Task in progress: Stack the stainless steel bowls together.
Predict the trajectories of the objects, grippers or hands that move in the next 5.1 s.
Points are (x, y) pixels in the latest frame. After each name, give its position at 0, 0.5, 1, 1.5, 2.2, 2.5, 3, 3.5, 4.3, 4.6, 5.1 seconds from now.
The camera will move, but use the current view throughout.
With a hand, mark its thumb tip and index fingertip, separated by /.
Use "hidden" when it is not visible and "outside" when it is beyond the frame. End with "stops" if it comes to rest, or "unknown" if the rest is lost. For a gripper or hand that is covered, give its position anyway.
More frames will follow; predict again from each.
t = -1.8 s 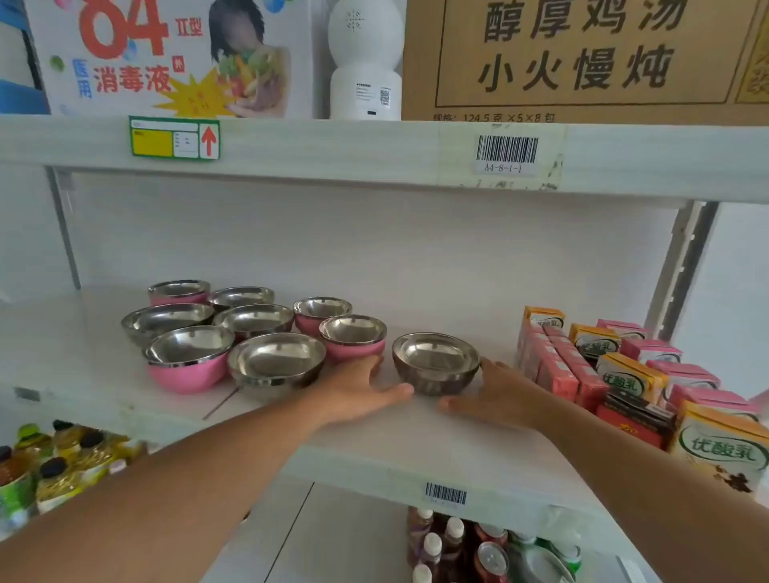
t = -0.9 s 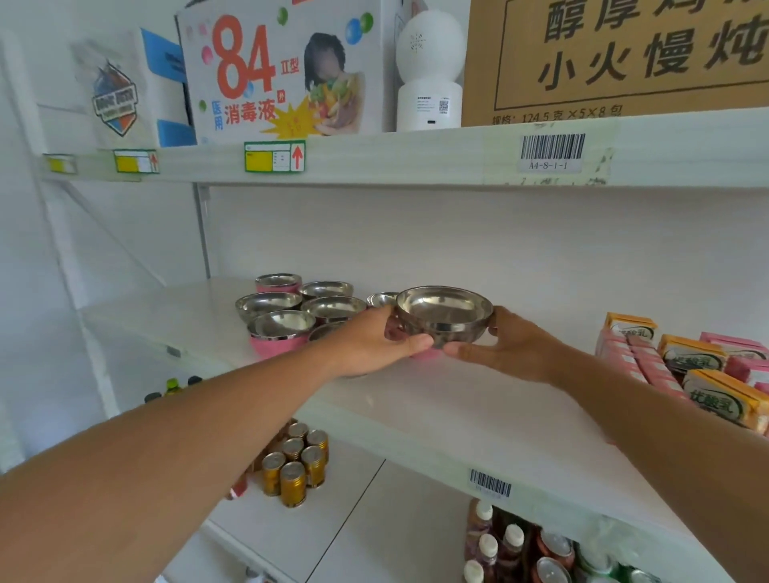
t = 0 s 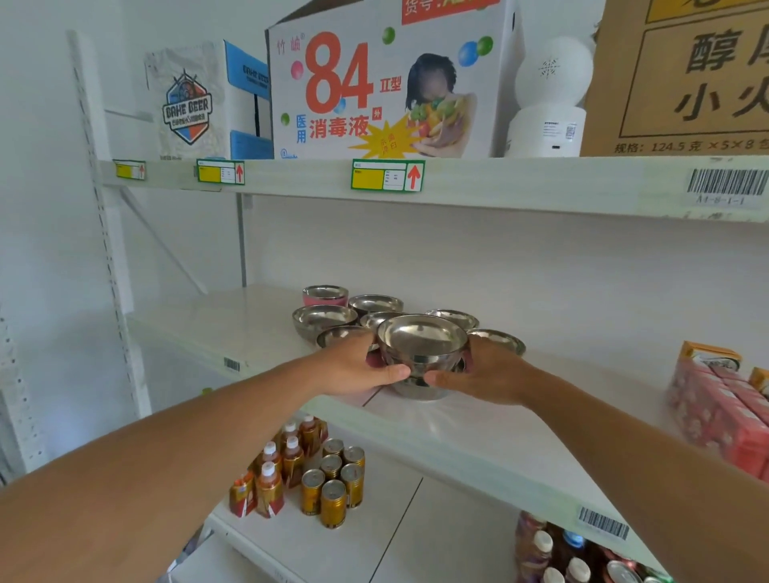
stainless steel bowl: (422, 344) (422, 357) (433, 365) stops
stainless steel bowl: (324, 321) (324, 321) (324, 321) (324, 321) (324, 321) (324, 321) (324, 321) (324, 321) (319, 318) (309, 304) (302, 289)
left hand: (410, 369)/(406, 344) (405, 377)/(392, 341) (370, 385)/(362, 336) (318, 417)/(302, 356) (182, 430)/(199, 373) (175, 401)/(196, 353) (231, 356)/(241, 325) (273, 339)/(292, 316) (298, 327)/(317, 310) (287, 313)/(304, 300) (286, 297)/(286, 293)
right hand: (425, 377)/(426, 346) (432, 376)/(436, 340) (428, 386)/(438, 347) (402, 408)/(416, 354) (240, 436)/(305, 382) (201, 413)/(270, 369) (234, 368)/(282, 347) (296, 351)/(335, 356) (308, 331)/(343, 324) (296, 317)/(332, 312) (296, 304)/(320, 309)

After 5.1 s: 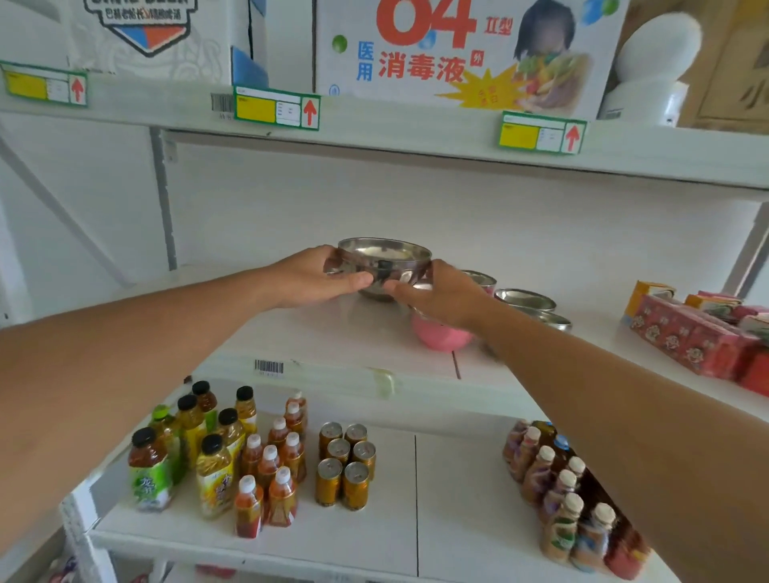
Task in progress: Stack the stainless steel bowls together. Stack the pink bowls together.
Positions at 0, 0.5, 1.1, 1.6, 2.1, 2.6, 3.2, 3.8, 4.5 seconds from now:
stainless steel bowl: (383, 264) (504, 274) (542, 287) (536, 315) (531, 313) stops
left hand: (371, 276)/(364, 271) (508, 289)/(475, 277) (542, 297)/(513, 285) (541, 320)/(516, 308) (521, 321)/(469, 292) (544, 366)/(470, 323) (434, 416)/(365, 358) (353, 351)/(299, 317) (341, 306)/(328, 286)
right hand: (386, 282)/(403, 286) (513, 293)/(516, 288) (556, 303)/(551, 298) (553, 323)/(538, 312) (567, 329)/(555, 312) (585, 372)/(575, 343) (474, 420)/(474, 369) (395, 359)/(399, 321) (343, 320)/(373, 307)

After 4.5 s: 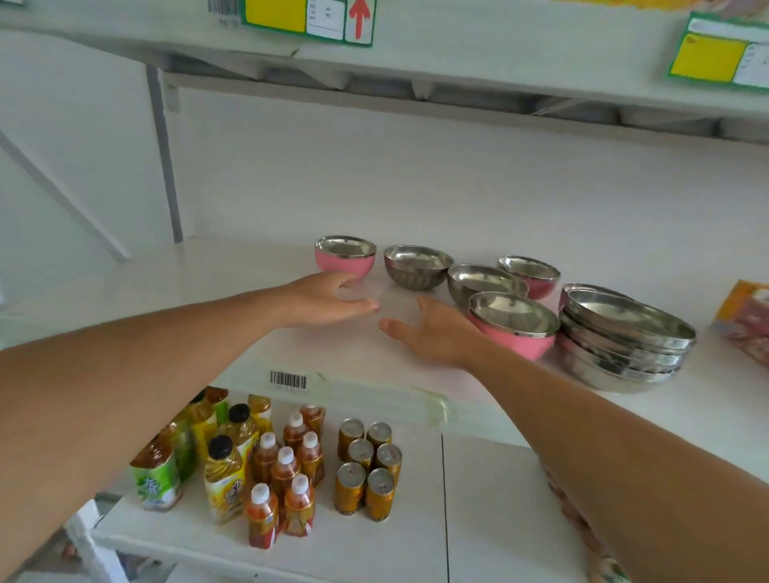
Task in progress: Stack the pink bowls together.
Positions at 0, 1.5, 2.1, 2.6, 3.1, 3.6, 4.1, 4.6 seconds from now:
stainless steel bowl: (417, 267) (413, 261) (410, 224) (521, 233) (628, 270) (649, 293) (638, 314) (641, 310)
left hand: (377, 302)/(359, 273) (402, 278)/(405, 267) (397, 240)/(396, 228) (518, 243)/(515, 243) (634, 279)/(603, 275) (665, 305)/(634, 298) (654, 329)/(600, 301) (632, 351)/(558, 306)
right hand: (380, 320)/(413, 302) (403, 279)/(428, 274) (396, 237)/(430, 242) (515, 251)/(542, 257) (639, 291)/(645, 284) (671, 312)/(660, 307) (689, 333)/(670, 323) (694, 377)/(666, 350)

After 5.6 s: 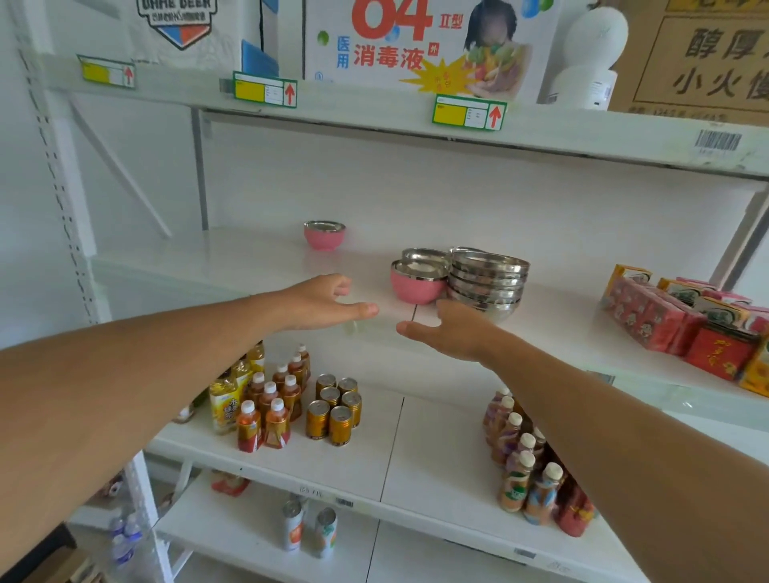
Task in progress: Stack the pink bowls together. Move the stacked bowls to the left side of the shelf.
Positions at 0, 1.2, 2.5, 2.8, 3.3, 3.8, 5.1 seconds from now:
left hand: (377, 306)/(352, 278) (345, 266)/(341, 250) (343, 260)/(349, 246) (353, 267)/(354, 252) (382, 282)/(382, 267) (370, 282)/(379, 265) (387, 280)/(392, 267)
right hand: (398, 322)/(433, 306) (338, 279)/(373, 281) (351, 276)/(383, 278) (347, 283)/(375, 281) (371, 307)/(397, 297) (391, 304)/(416, 300) (394, 285)/(423, 290)

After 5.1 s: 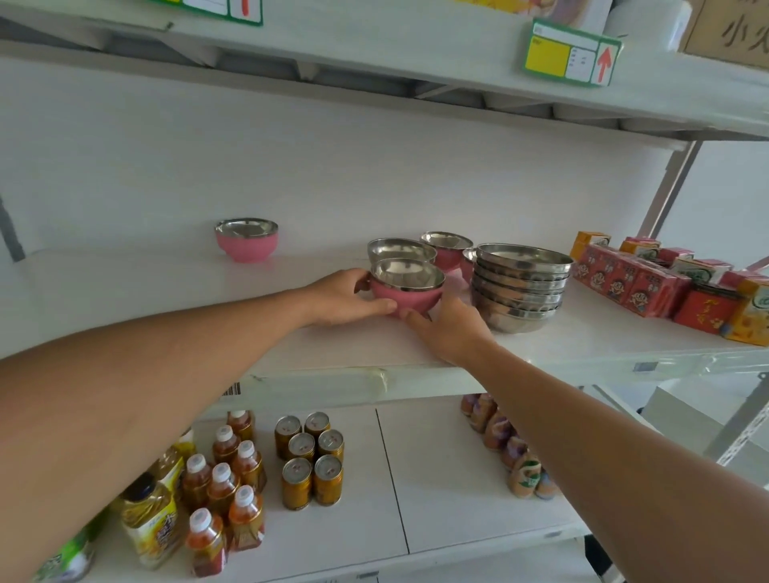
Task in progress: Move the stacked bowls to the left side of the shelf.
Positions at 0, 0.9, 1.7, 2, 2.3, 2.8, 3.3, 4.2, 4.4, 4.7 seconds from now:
stainless steel bowl: (400, 251) (400, 251) (400, 251) (400, 251) (400, 251) (400, 251) (402, 258) (392, 265) (399, 271) (422, 239)
pink bowl with steel lining: (406, 287) (227, 287) (221, 282) stops
left hand: (396, 303)/(383, 279) (207, 312)/(197, 281) (272, 357)/(206, 312) (357, 330)/(294, 282) (366, 310)/(325, 273) (385, 290)/(350, 258) (388, 278)/(369, 259) (394, 283)/(384, 275) (410, 292)/(390, 277) (432, 264)/(394, 245)
right hand: (405, 308)/(431, 302) (232, 312)/(259, 314) (347, 329)/(364, 308) (387, 314)/(402, 297) (396, 304)/(419, 293) (400, 288)/(420, 282) (397, 275)/(418, 272) (395, 285)/(405, 277) (406, 294)/(413, 281) (432, 264)/(445, 260)

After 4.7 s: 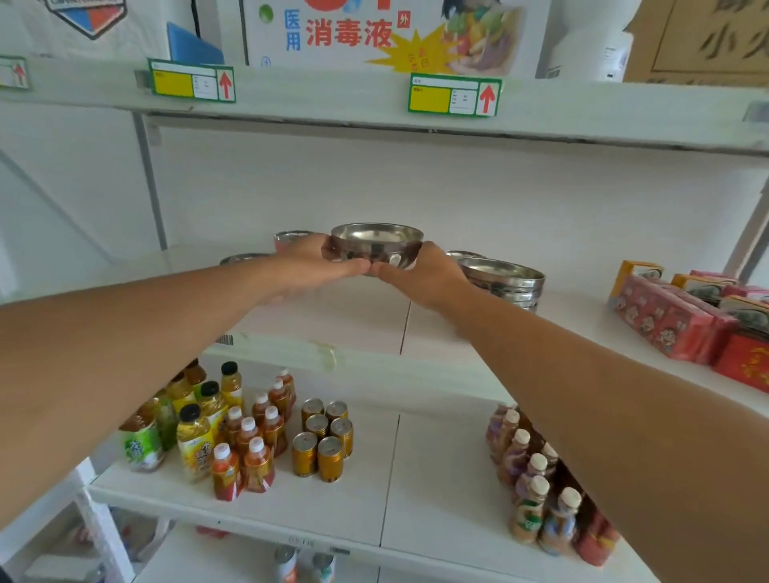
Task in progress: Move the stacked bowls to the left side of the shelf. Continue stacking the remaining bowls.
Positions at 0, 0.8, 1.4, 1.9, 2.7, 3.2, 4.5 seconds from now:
stainless steel bowl: (492, 307) (492, 307) (492, 307) (492, 307) (569, 319) (620, 324) (623, 320)
stainless steel bowl: (489, 325) (489, 325) (489, 325) (489, 325) (564, 337) (614, 343) (617, 338)
stainless steel bowl: (505, 292) (505, 292) (505, 292) (505, 292) (572, 303) (624, 308) (627, 306)
stainless steel bowl: (500, 275) (500, 275) (500, 275) (500, 275) (575, 288) (628, 293) (632, 291)
stainless steel bowl: (376, 245) (506, 243) (499, 262) (499, 262) (581, 271) (634, 276) (636, 276)
left hand: (370, 263)/(357, 249) (505, 252)/(492, 245) (487, 292)/(439, 268) (472, 325)/(435, 293) (541, 334)/(547, 313) (598, 340)/(583, 315) (457, 315)/(421, 288)
right hand: (367, 263)/(400, 265) (510, 255)/(526, 258) (507, 302)/(521, 295) (499, 336)/(528, 312) (577, 339)/(585, 329) (634, 345)/(637, 335) (496, 324)/(517, 307)

